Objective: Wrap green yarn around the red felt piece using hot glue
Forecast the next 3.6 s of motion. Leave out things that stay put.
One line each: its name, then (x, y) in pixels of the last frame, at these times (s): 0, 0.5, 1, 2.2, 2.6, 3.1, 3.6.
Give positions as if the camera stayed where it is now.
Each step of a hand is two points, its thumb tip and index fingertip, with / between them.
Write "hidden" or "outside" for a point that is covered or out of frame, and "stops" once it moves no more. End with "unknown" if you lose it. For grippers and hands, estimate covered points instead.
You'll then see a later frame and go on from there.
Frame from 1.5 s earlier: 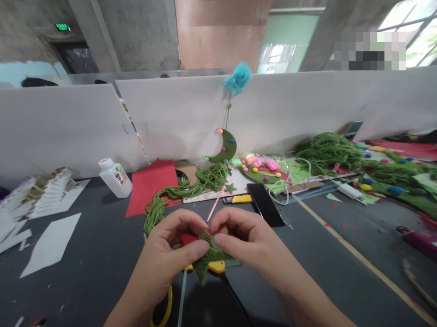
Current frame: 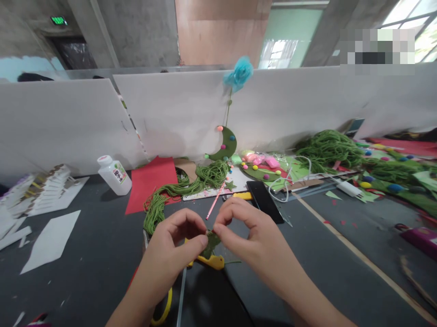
red felt star wrapped in green yarn: (210, 242) (203, 245) (201, 244) (199, 229) (200, 234) (167, 200) (166, 207)
yellow hot glue gun: (208, 261) (208, 261) (208, 261) (208, 261) (208, 261) (190, 248) (187, 245)
left hand: (208, 236)/(206, 234) (204, 229)/(201, 225) (205, 226)/(201, 227) (207, 237)/(207, 222) (197, 219)/(195, 219) (162, 190)/(158, 191) (162, 193)/(160, 194)
right hand: (218, 224)/(224, 237) (206, 229)/(210, 232) (206, 232)/(214, 238) (212, 225)/(215, 229) (210, 231)/(210, 235) (211, 262)/(204, 260) (208, 260)/(193, 243)

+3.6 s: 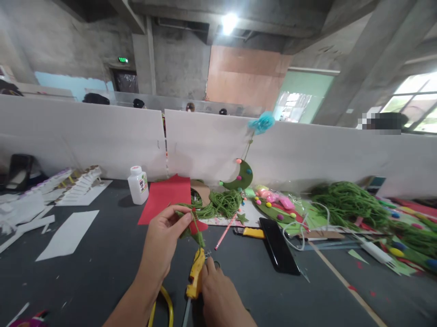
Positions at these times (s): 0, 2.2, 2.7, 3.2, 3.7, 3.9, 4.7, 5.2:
red felt star wrapped in green yarn: (195, 225) (201, 237) (201, 237) (202, 239) (203, 236) (205, 240) (223, 261) (224, 273)
yellow hot glue gun: (196, 272) (264, 271) (264, 271) (252, 260) (197, 287) (212, 297) stops
left hand: (194, 211)/(191, 212) (199, 228)/(202, 233) (198, 229)/(201, 234) (197, 227)/(199, 231) (199, 225)/(199, 228) (202, 231)/(204, 236) (217, 247)/(219, 250) (218, 251)/(218, 255)
right hand: (215, 296)/(200, 273) (238, 273)/(236, 279) (235, 273)/(237, 284) (230, 264)/(239, 272) (207, 308)/(203, 281) (220, 251)/(218, 254) (240, 250)/(239, 248) (235, 248)/(237, 258)

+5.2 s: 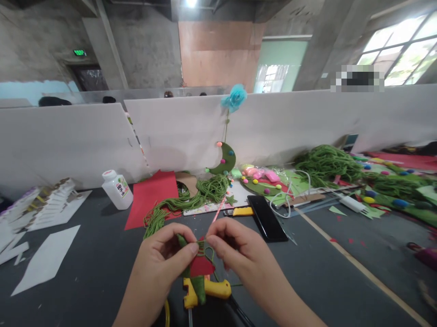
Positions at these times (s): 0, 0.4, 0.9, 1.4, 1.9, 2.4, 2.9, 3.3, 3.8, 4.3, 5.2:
red felt star wrapped in green yarn: (198, 265) (200, 275) (207, 285) (204, 256) (203, 261) (203, 262) (187, 232) (185, 229) (187, 228) (184, 228) (168, 213)
yellow hot glue gun: (206, 289) (206, 289) (206, 289) (206, 289) (206, 289) (206, 289) (206, 289) (206, 289) (206, 289) (186, 272) (230, 231)
left hand: (194, 243)/(193, 248) (200, 248)/(193, 250) (211, 253)/(213, 246) (209, 243)/(207, 245) (208, 244)/(201, 246) (207, 245)/(201, 245) (190, 220)/(185, 223) (183, 217)/(176, 221) (182, 224)/(185, 224) (182, 216)/(179, 218) (161, 208)/(159, 211)
right hand: (208, 237)/(210, 247) (205, 245)/(205, 244) (210, 245)/(211, 253) (218, 238)/(212, 235) (216, 245)/(216, 254) (214, 244)/(216, 252) (212, 244)/(203, 249) (202, 250)/(192, 253) (220, 238)/(208, 242) (188, 292)/(183, 301) (208, 241)/(213, 241)

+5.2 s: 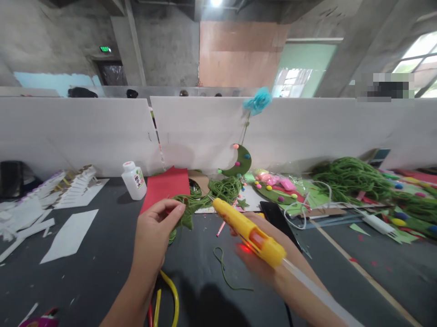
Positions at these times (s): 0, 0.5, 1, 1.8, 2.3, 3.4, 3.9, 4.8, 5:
red felt star wrapped in green yarn: (189, 209) (198, 227) (200, 228) (201, 229) (201, 228) (198, 227) (194, 224) (223, 242) (221, 241)
yellow hot glue gun: (249, 234) (251, 251) (255, 252) (262, 253) (261, 253) (250, 243) (197, 282) (225, 293) (225, 293)
left hand: (183, 203)/(180, 205) (196, 217)/(197, 223) (195, 219)/(197, 230) (196, 221)/(199, 231) (196, 221)/(199, 231) (191, 218)/(194, 228) (189, 213)/(190, 219) (218, 238)/(225, 241) (217, 236)/(221, 231)
right hand: (231, 240)/(234, 242) (231, 252)/(235, 263) unknown

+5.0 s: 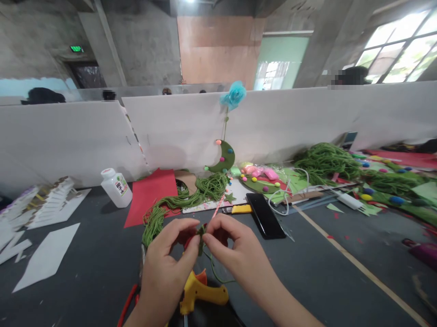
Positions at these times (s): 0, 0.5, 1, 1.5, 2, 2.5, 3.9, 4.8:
red felt star wrapped in green yarn: (199, 240) (197, 245) (196, 248) (196, 255) (198, 263) (196, 261) (197, 261) (193, 285)
left hand: (194, 235)/(199, 229) (197, 232)/(197, 233) (192, 232)/(194, 232) (198, 233)/(194, 235) (202, 243)/(198, 245) (200, 240)/(195, 241) (201, 239)/(198, 242) (205, 261)/(207, 255)
right hand: (208, 236)/(210, 243) (210, 240)/(211, 242) (211, 240)/(203, 240) (219, 237)/(207, 242) (218, 253)/(209, 251) (227, 270)/(225, 266) (208, 245)/(210, 239) (205, 256)/(205, 261)

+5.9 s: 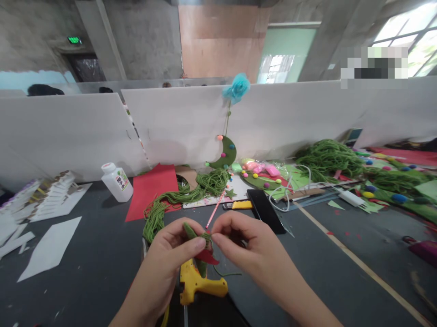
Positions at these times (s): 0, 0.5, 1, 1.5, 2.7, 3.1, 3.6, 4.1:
red felt star wrapped in green yarn: (202, 250) (200, 277) (202, 253) (202, 255) (202, 255) (202, 281) (202, 245) (203, 263)
left hand: (208, 237)/(203, 237) (212, 252)/(214, 240) (207, 239)/(208, 243) (204, 239)/(201, 239) (208, 238)/(204, 239) (215, 257)/(209, 260) (211, 239)/(211, 238) (206, 243)/(202, 246)
right hand: (214, 237)/(215, 243) (213, 246)/(215, 251) (216, 237)/(215, 242) (214, 238)/(214, 244) (213, 237)/(215, 243) (207, 259)/(209, 247) (210, 237)/(218, 241) (213, 237)/(216, 246)

